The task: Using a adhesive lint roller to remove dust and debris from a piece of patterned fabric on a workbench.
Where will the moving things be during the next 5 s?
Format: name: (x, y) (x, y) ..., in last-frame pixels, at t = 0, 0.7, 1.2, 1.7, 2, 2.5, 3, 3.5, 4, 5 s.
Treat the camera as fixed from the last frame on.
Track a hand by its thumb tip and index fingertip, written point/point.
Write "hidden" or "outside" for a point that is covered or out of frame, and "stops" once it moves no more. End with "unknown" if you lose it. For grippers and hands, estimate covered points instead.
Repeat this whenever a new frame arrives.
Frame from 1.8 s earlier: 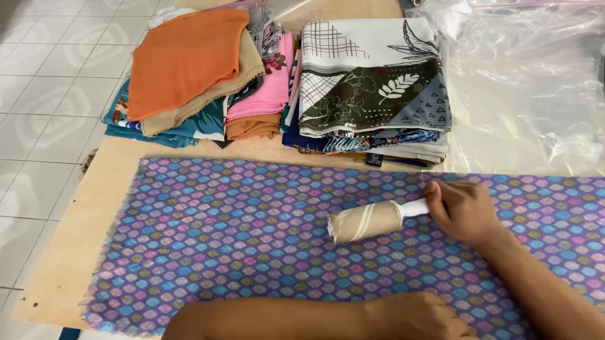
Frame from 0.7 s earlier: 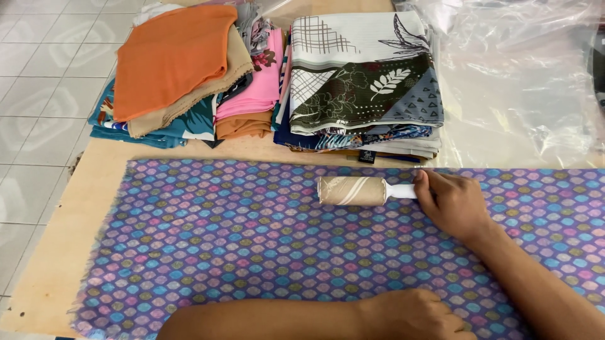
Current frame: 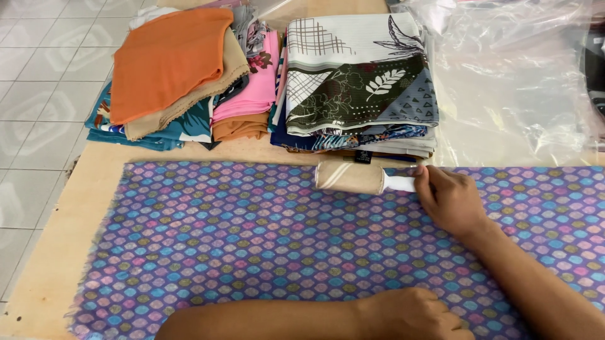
lint roller with white handle: (362, 179) (359, 179) (359, 195) (358, 193) (364, 217) (364, 170) (374, 181) (366, 202) (362, 180) (372, 224)
right hand: (417, 173)/(421, 192) (414, 171)/(417, 190) (414, 182)/(413, 190) (410, 177)/(413, 190) (410, 186)/(420, 201) (420, 165)/(427, 187) (431, 167)/(431, 188) (417, 177)/(425, 193) (419, 170)/(422, 190) (417, 182)/(416, 198)

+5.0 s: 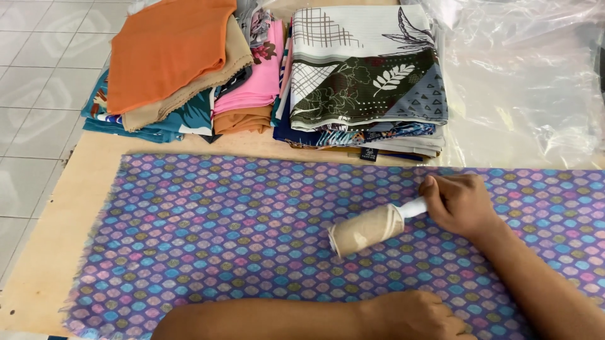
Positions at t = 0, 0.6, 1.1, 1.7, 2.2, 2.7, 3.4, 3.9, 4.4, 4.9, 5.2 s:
lint roller with white handle: (377, 225) (372, 186) (382, 224) (378, 211) (369, 192) (366, 186) (370, 192) (367, 203) (372, 183) (379, 227) (378, 196)
right hand: (425, 183)/(423, 199) (432, 171)/(429, 188) (432, 180)/(431, 200) (432, 178)/(425, 190) (422, 174)/(428, 196) (398, 205)/(413, 182) (401, 202)/(417, 183) (393, 203)/(414, 197) (397, 189)/(411, 178) (400, 224)/(410, 202) (403, 202)/(411, 188)

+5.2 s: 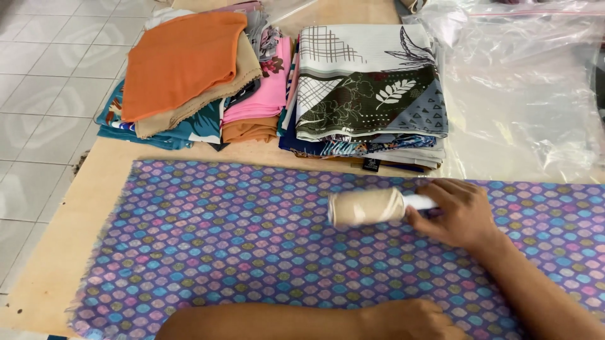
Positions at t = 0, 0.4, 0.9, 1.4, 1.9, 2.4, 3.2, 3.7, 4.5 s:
lint roller with white handle: (379, 206) (377, 222) (377, 186) (377, 209) (369, 203) (367, 196) (364, 224) (363, 188) (362, 222)
right hand: (404, 212)/(412, 198) (404, 218)/(408, 208) (400, 196)/(412, 185) (403, 211)/(412, 198) (397, 208)/(407, 196) (403, 213)/(406, 187) (396, 229)/(407, 208) (396, 205)/(410, 189) (395, 227)/(406, 209)

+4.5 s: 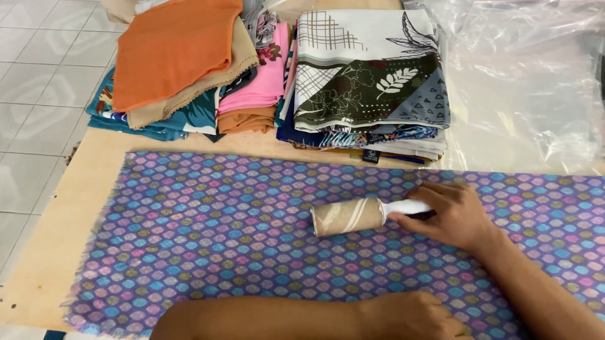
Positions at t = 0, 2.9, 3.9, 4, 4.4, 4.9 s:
lint roller with white handle: (360, 214) (369, 168) (367, 214) (368, 214) (369, 203) (368, 207)
left hand: (457, 339)/outside (445, 327)/(432, 325) outside outside outside outside
right hand: (394, 220)/(405, 202) (424, 173)/(433, 199) (416, 201)/(419, 208) (419, 199)/(424, 208) (418, 187)/(427, 207) (417, 194)/(418, 195)

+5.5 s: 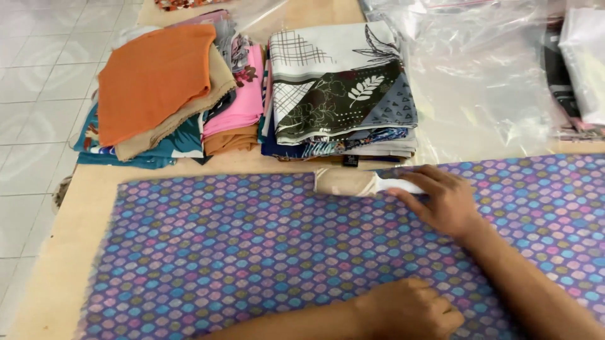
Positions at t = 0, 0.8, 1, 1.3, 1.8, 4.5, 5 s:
lint roller with white handle: (357, 183) (355, 148) (321, 144) (310, 208) (190, 231) (180, 309) (68, 327)
left hand: (450, 324)/(437, 323) (404, 203)/(389, 178) (356, 183)/(360, 174) (298, 254)/(279, 235) (201, 279)/(173, 269) outside outside
right hand: (392, 196)/(394, 175) (389, 211)/(388, 179) (396, 211)/(377, 191) (400, 180)/(399, 174) stops

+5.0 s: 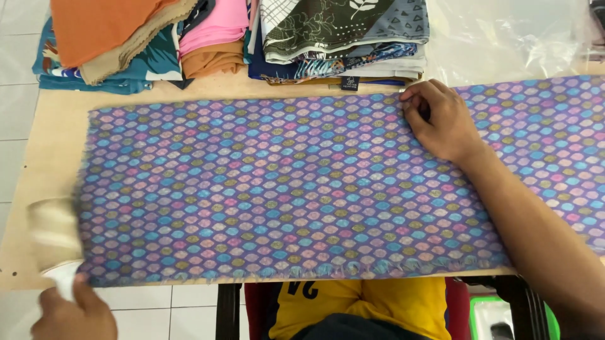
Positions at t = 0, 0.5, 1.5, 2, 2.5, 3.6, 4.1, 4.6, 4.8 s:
lint roller with white handle: (58, 247) (73, 249) (188, 231) (341, 240) (422, 227) (430, 168) (441, 227) (437, 190) (442, 239)
left hand: (84, 277)/(64, 300) (109, 288)/(97, 296) (200, 288)/(218, 284) (351, 308)/(358, 274) (289, 217)/(259, 175) (367, 126)/(385, 110) stops
right hand: (410, 104)/(403, 97) (409, 104)/(403, 97) (381, 132)/(385, 120) (375, 309)/(365, 266) (442, 300)/(453, 261) (479, 159)/(493, 190) (483, 178)/(488, 201) (490, 169)/(496, 199) (484, 187)/(492, 212)

